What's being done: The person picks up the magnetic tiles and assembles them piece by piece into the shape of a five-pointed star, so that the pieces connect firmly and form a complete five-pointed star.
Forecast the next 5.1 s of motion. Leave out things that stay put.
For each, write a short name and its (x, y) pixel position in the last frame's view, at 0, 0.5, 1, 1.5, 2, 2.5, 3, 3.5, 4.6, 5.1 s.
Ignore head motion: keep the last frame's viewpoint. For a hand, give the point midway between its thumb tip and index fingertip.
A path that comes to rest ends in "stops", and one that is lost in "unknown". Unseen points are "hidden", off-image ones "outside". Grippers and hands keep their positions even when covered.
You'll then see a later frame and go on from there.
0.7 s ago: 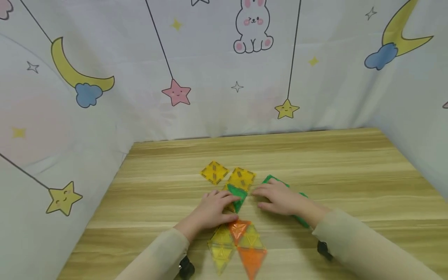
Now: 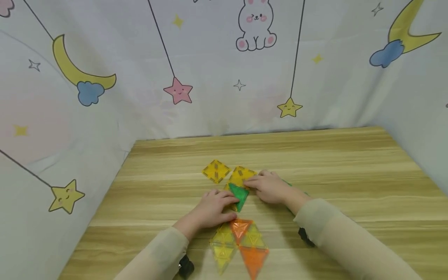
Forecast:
yellow and orange five-triangle tile assembly: (239, 243) (239, 243) (239, 243) (239, 243) (239, 243) (242, 242) (247, 239) stops
yellow and green triangle tile pair: (235, 196) (234, 196) (217, 196) (213, 197) stops
left hand: (235, 206) (234, 204) (217, 205) (213, 203) (221, 221) (228, 226) (233, 229) (228, 229) (222, 232) (223, 232)
right hand: (243, 184) (245, 183) (246, 180) (247, 183) (247, 205) (249, 229) (255, 226) (259, 226) (265, 231) (264, 232)

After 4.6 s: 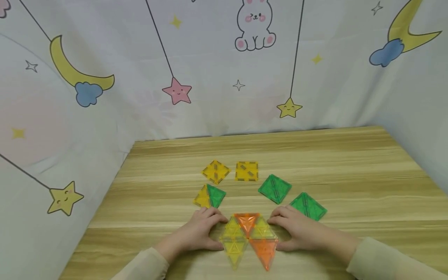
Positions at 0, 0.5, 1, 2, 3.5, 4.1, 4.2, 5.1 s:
left hand: (223, 233) (223, 233) (223, 233) (223, 233) (228, 230) (231, 229) stops
right hand: (266, 232) (265, 233) (264, 232) (262, 227) (249, 220) (247, 217) (246, 218) (242, 223)

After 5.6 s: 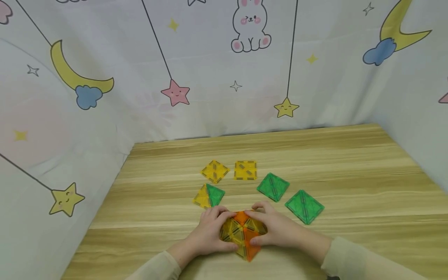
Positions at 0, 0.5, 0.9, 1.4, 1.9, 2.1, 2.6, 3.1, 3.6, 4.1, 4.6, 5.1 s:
yellow and green triangle tile pair: (209, 196) (209, 196) (209, 196) (209, 196) (209, 196) (211, 197) (211, 198) (211, 197) (211, 198) (217, 198) (223, 199) (221, 198)
left hand: (234, 228) (235, 227) (235, 225) (229, 218) (212, 204) (208, 201) (207, 197) (209, 195) (206, 197) (212, 198) stops
right hand: (242, 223) (244, 223) (245, 224) (245, 219) (240, 205) (241, 201) (262, 189) (272, 186) (249, 187) (232, 190) (228, 193) (226, 194)

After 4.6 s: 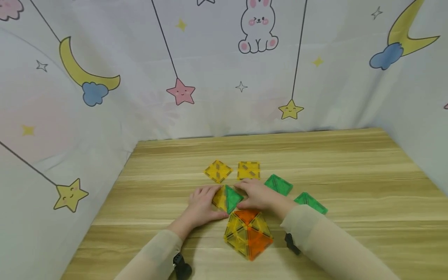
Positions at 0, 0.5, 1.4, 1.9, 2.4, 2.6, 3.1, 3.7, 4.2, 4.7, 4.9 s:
yellow and green triangle tile pair: (227, 199) (225, 197) (222, 198) (223, 198) (226, 197) (229, 192) (240, 195) (246, 199) (247, 203) stops
left hand: (221, 199) (218, 198) (217, 199) (217, 201) (218, 190) (220, 185) (231, 185) (237, 190) (238, 193) (235, 184) (237, 181)
right hand: (231, 194) (229, 194) (226, 196) (225, 195) (226, 188) (229, 183) (240, 181) (245, 187) (245, 191) (249, 184) (257, 183)

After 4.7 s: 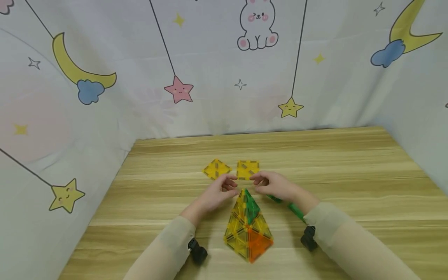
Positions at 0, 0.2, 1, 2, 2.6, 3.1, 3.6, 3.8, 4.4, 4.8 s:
green triangle tile pair: (298, 212) (298, 212) (301, 207) (303, 213) (306, 216) (303, 215) (304, 213) (304, 211) (302, 218) (301, 225)
left hand: (234, 183) (236, 181) (282, 188) (295, 209) (295, 212) (294, 211) (293, 212) (294, 210) (290, 204) (282, 197)
right hand: (248, 183) (256, 182) (294, 194) (306, 204) (308, 208) (306, 208) (305, 208) (305, 207) (301, 198) (295, 199)

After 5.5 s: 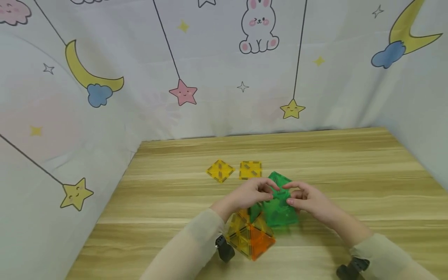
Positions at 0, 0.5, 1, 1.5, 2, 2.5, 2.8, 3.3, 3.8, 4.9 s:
green triangle tile pair: (281, 210) (278, 215) (279, 216) (280, 212) (279, 204) (277, 207) (276, 204) (276, 204) (275, 199) (274, 204)
left hand: (272, 192) (268, 198) (272, 197) (269, 196) (266, 196) (271, 192) (267, 185) (264, 183) (256, 180) (265, 193)
right hand: (280, 192) (278, 201) (280, 200) (284, 186) (288, 187) (275, 195) (279, 190) (285, 193) (287, 193) (284, 196)

